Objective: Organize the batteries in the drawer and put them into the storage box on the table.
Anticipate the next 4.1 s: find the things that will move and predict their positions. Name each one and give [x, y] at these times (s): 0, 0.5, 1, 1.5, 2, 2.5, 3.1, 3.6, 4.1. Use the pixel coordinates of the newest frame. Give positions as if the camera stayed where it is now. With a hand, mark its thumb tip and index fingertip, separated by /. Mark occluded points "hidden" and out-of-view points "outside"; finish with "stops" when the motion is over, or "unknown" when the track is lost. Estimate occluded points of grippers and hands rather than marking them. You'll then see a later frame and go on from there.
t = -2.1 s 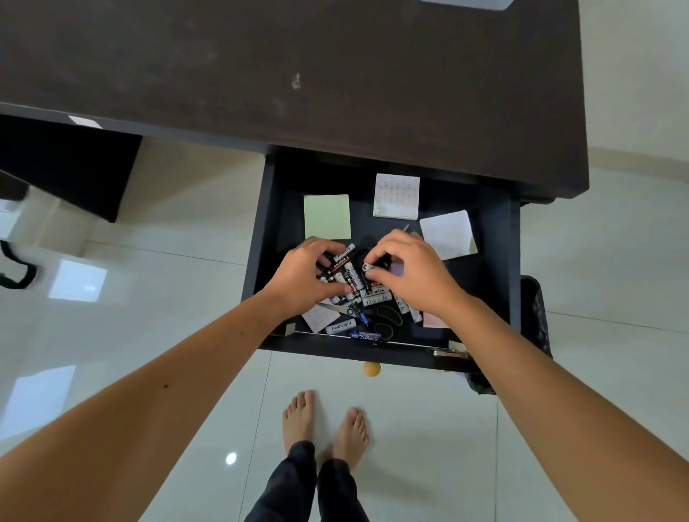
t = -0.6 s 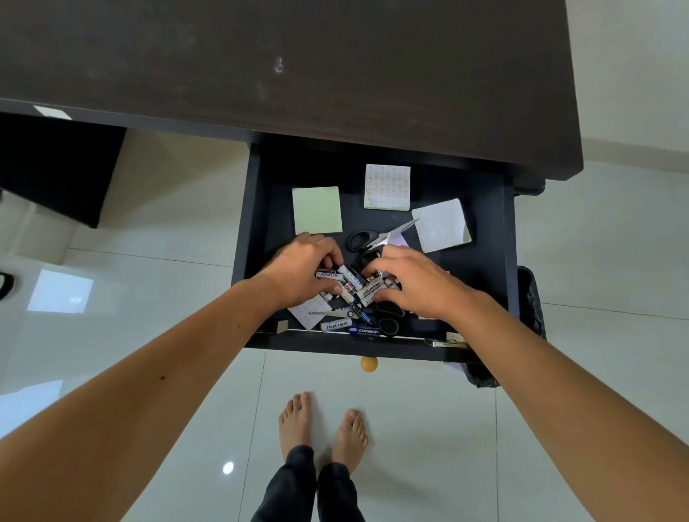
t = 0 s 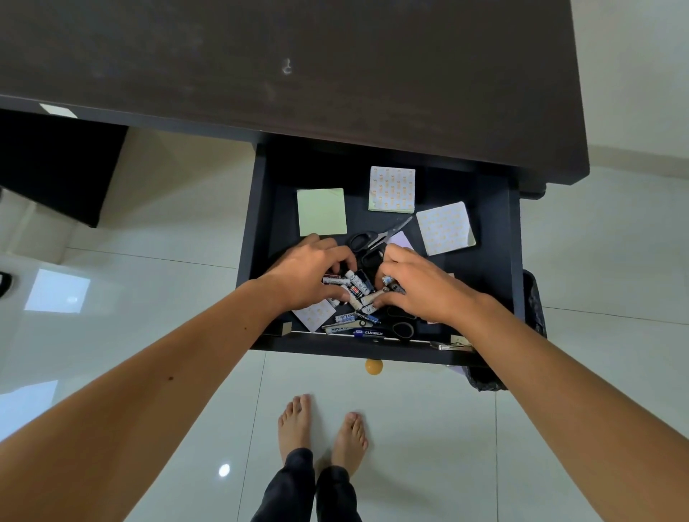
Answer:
bunch of batteries: [337, 281] [344, 272] [353, 276] [345, 263] [348, 258] [353, 250] [356, 253] [354, 263] [337, 262]
bunch of batteries: [385, 286] [391, 277] [410, 268] [400, 278] [409, 266] [415, 277] [407, 278] [398, 266] [408, 282]
left hand: [351, 294]/[354, 267] [351, 281]/[345, 269] [360, 285]/[359, 268] [346, 268]/[351, 259] [348, 258]/[349, 256] [340, 247]/[355, 245] [345, 252]/[358, 247] [357, 274]/[364, 263] [340, 263]/[354, 264]
right hand: [372, 302]/[380, 285] [382, 278]/[387, 282] [404, 270]/[386, 257] [374, 288]/[379, 278] [391, 274]/[385, 261] [402, 281]/[386, 282] [385, 286]/[388, 281] [380, 269]/[374, 258] [378, 300]/[388, 293]

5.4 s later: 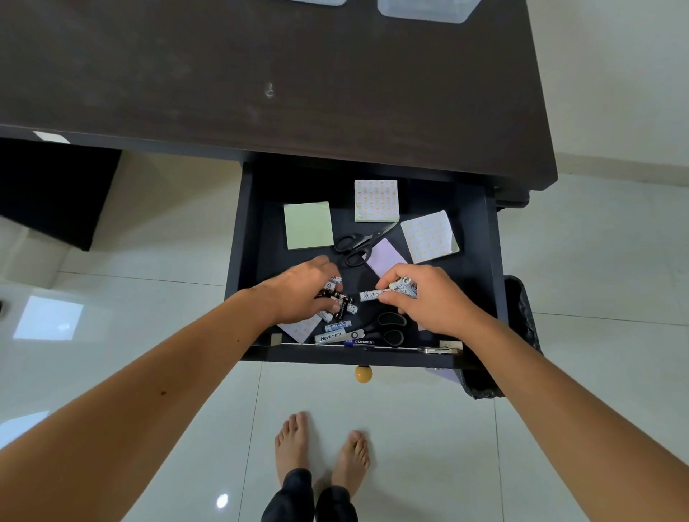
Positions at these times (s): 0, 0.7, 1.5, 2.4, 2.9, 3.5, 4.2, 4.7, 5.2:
bunch of batteries: [333, 293] [343, 301] [341, 271] [315, 252] [304, 247] [314, 289] [316, 292] [320, 286] [314, 258]
bunch of batteries: [397, 288] [399, 291] [402, 295] [373, 288] [357, 298] [361, 303] [367, 299] [388, 296] [376, 293]
left hand: [338, 308]/[337, 288] [340, 304]/[345, 287] [337, 273]/[348, 269] [337, 256]/[339, 266] [327, 236]/[325, 258] [316, 327]/[324, 292] [327, 314]/[321, 300] [340, 295]/[325, 295] [331, 254]/[331, 263]
right hand: [383, 294]/[380, 290] [381, 292]/[372, 289] [384, 297]/[377, 300] [352, 296]/[349, 293] [332, 320]/[339, 310] [337, 324]/[342, 312] [348, 313]/[351, 306] [364, 299]/[361, 297] [363, 311]/[356, 309]

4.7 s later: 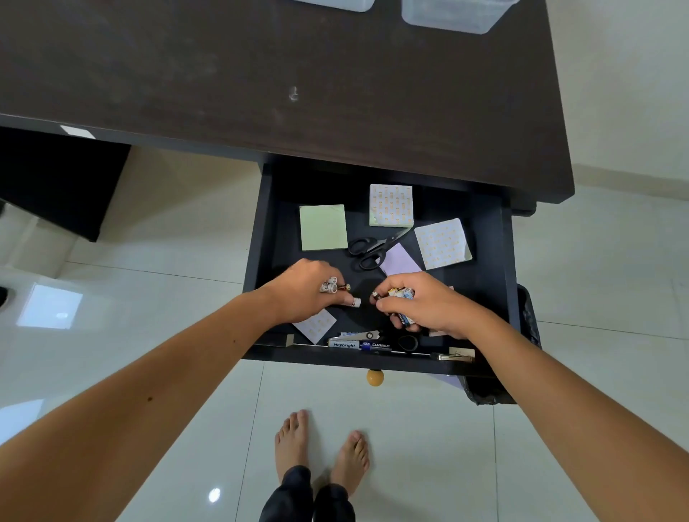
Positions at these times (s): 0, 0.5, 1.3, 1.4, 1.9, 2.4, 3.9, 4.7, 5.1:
bunch of batteries: [334, 288] [329, 261] [328, 263] [328, 265] [326, 275] [324, 275] [330, 320] [341, 292] [330, 288]
bunch of batteries: [401, 301] [389, 297] [382, 312] [382, 312] [373, 309] [370, 304] [394, 327] [444, 300] [451, 299]
left hand: [353, 299]/[338, 297] [346, 257]/[346, 266] [342, 259]/[351, 262] [340, 263]/[348, 267] [358, 279]/[351, 284] [350, 291]/[340, 295] [347, 339]/[336, 341] [360, 286]/[368, 284] [361, 298]/[352, 296]
right hand: [377, 303]/[374, 301] [375, 315]/[368, 313] [363, 336]/[358, 321] [363, 338]/[359, 320] [360, 320]/[354, 305] [362, 309]/[357, 297] [375, 343]/[365, 336] [428, 301]/[414, 288] [436, 269]/[427, 287]

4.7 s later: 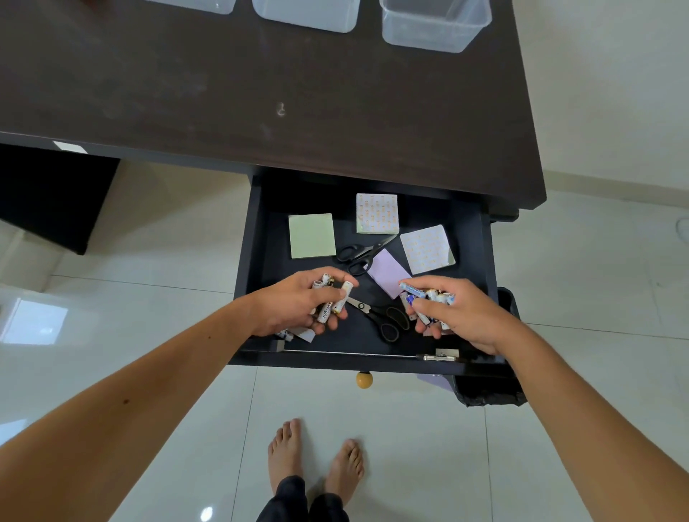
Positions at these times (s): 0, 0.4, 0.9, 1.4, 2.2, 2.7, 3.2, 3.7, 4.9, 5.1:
bunch of batteries: [329, 297] [319, 294] [316, 291] [309, 284] [295, 310] [305, 302] [305, 318] [308, 311] [321, 282] [317, 265]
left hand: [348, 291]/[356, 289] [349, 302]/[341, 301] [350, 299]/[339, 303] [327, 328]/[318, 314] [273, 339]/[288, 328] [304, 326]/[310, 312] [297, 328]/[304, 314] [300, 328]/[308, 309] [334, 299]/[322, 290] [338, 284]/[324, 276]
right hand: [414, 305]/[400, 292] [420, 273]/[412, 290] [408, 300]/[416, 300] [401, 312]/[411, 303] [399, 311]/[404, 309] [399, 306]/[405, 308] [399, 307]/[400, 302] [396, 310]/[398, 298] [398, 315]/[399, 305] [399, 306]/[394, 287]

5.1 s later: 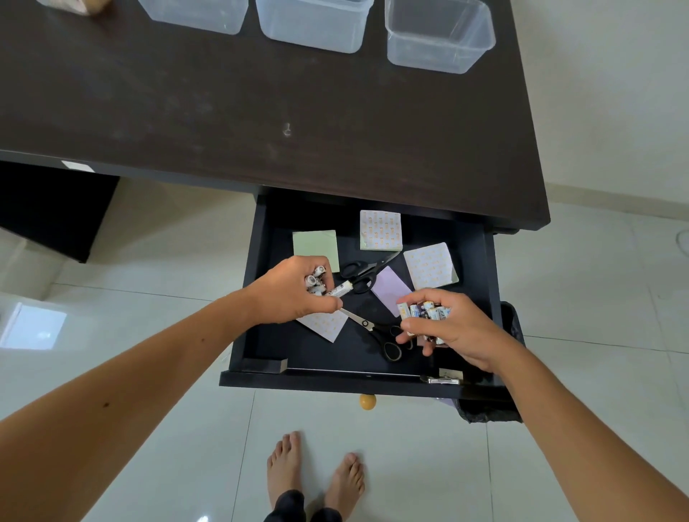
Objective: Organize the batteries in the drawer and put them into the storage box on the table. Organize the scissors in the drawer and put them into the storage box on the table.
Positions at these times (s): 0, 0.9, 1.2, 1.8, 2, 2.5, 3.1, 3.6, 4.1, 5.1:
bunch of batteries: [321, 284] [219, 174] [145, 101] outside outside outside stops
bunch of batteries: [424, 315] [382, 191] [292, 107] outside outside [219, 3] stops
left hand: [342, 304]/[328, 295] [229, 125]/[250, 145] [140, 41]/[159, 53] outside outside outside outside outside [310, 189]/[316, 200] [365, 304]/[359, 265]
right hand: [403, 326]/[398, 306] [347, 168]/[332, 159] [227, 57]/[232, 73] outside outside outside outside outside [396, 200]/[384, 192] [388, 355]/[385, 320]

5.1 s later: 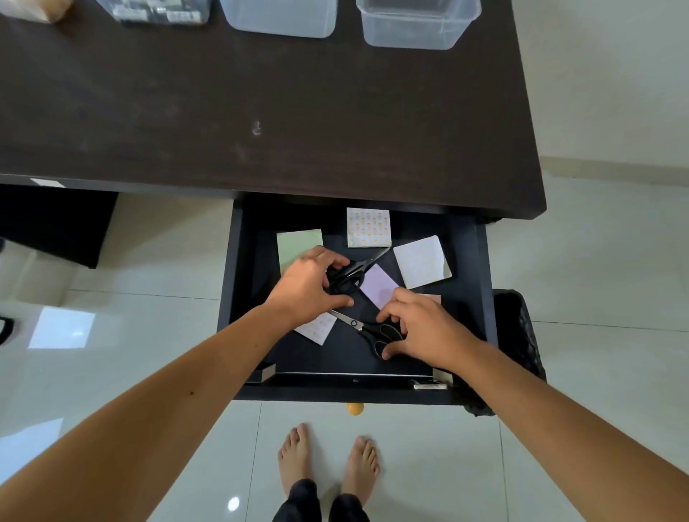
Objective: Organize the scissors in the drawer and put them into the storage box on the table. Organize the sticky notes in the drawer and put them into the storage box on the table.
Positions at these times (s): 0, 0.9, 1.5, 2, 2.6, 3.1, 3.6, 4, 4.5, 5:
small black scissors: [355, 271] [349, 264] [299, 188] [265, 16] [274, 1] stops
large black-handled scissors: [368, 330] [399, 299] [402, 194] [352, 19] outside outside [293, 5] [299, 13] stops
left hand: [353, 305]/[347, 264] [346, 300]/[340, 253] [271, 202]/[272, 154] [224, 2]/outside outside outside outside outside [243, 134]/[249, 119] [290, 274]/[289, 252]
right hand: [379, 356]/[376, 319] [419, 296]/[415, 278] [436, 174]/[429, 153] outside outside outside outside outside [361, 97]/[362, 86] [395, 279]/[399, 266]

